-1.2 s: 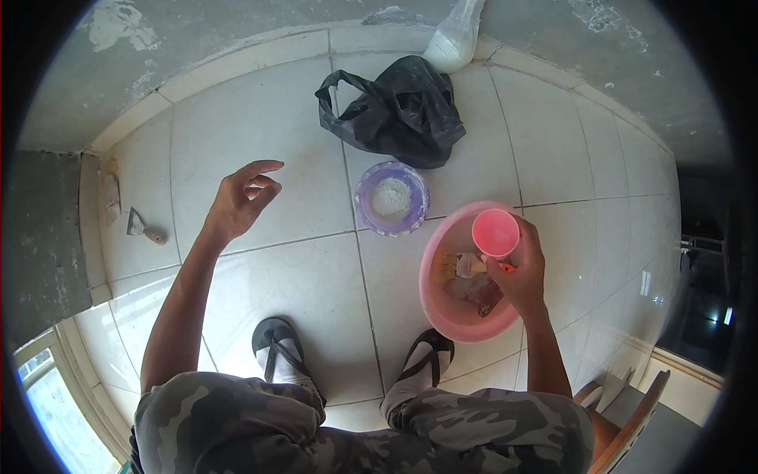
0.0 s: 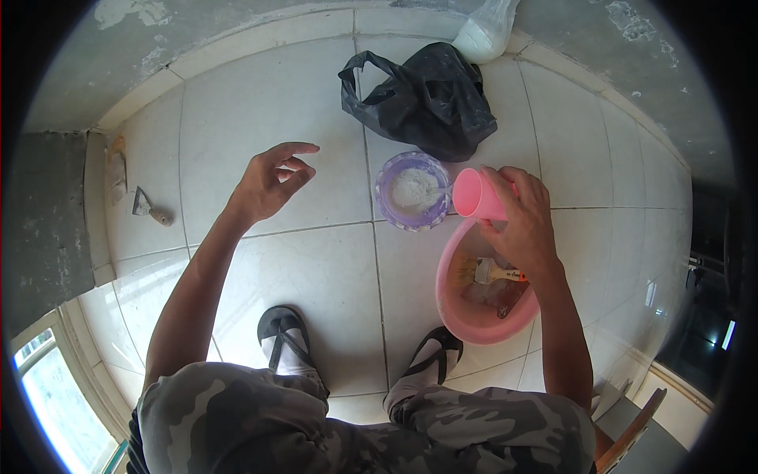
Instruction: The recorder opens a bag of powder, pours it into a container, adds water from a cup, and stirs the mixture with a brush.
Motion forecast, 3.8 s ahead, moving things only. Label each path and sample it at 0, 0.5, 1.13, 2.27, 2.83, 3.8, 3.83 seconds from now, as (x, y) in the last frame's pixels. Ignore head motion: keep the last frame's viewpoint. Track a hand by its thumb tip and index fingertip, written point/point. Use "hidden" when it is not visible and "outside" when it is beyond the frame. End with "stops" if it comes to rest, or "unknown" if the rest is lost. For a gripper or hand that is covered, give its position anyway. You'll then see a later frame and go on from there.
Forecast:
pink plastic cup: (478, 194) (497, 194) (675, 403) hidden outside stops
paintbrush with orange-tipped wooden handle: (494, 273) (494, 273) (494, 273) (494, 273) (494, 273) (529, 275) (529, 277)
left hand: (304, 172)/(311, 150) (300, 173)/(306, 152) (271, 138)/(279, 112) (327, 195)/(319, 191) (384, 190)/(373, 197) (411, 217)/(406, 190) (426, 231)/(426, 201)
right hand: (491, 219)/(487, 169) (487, 225)/(508, 173) (663, 393)/(671, 397) (606, 419)/(613, 424) (500, 292)/(508, 270) (544, 297)/(552, 290) (544, 295)/(551, 288)

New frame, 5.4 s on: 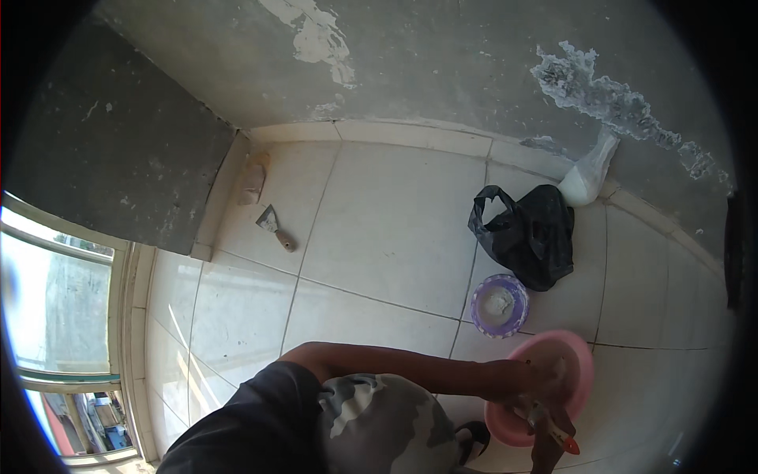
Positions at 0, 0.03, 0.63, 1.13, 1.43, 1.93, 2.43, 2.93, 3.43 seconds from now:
paintbrush with orange-tipped wooden handle: (547, 423) (552, 424) (556, 423) (564, 419) (571, 420) (560, 414) stops
small purple bowl: (500, 305) (500, 305) (500, 305) (500, 305) (500, 305) (502, 305) (440, 291) (332, 266) (304, 278)
left hand: (529, 410)/(549, 393) (531, 407)/(552, 389) (522, 342)/(532, 325) (504, 320)/(500, 311) (482, 297)/(470, 291) (479, 297)/(471, 301) (411, 268)/(417, 265) (296, 256)/(306, 245) (273, 273)/(290, 265)
right hand: (536, 416)/(539, 405) (544, 416)/(545, 408) (559, 414)/(560, 406) (560, 412)/(563, 404) (572, 414)/(572, 411) (571, 425)/(564, 433) (598, 431)/(604, 440) (573, 296)/(594, 270) (538, 260)/(544, 231)

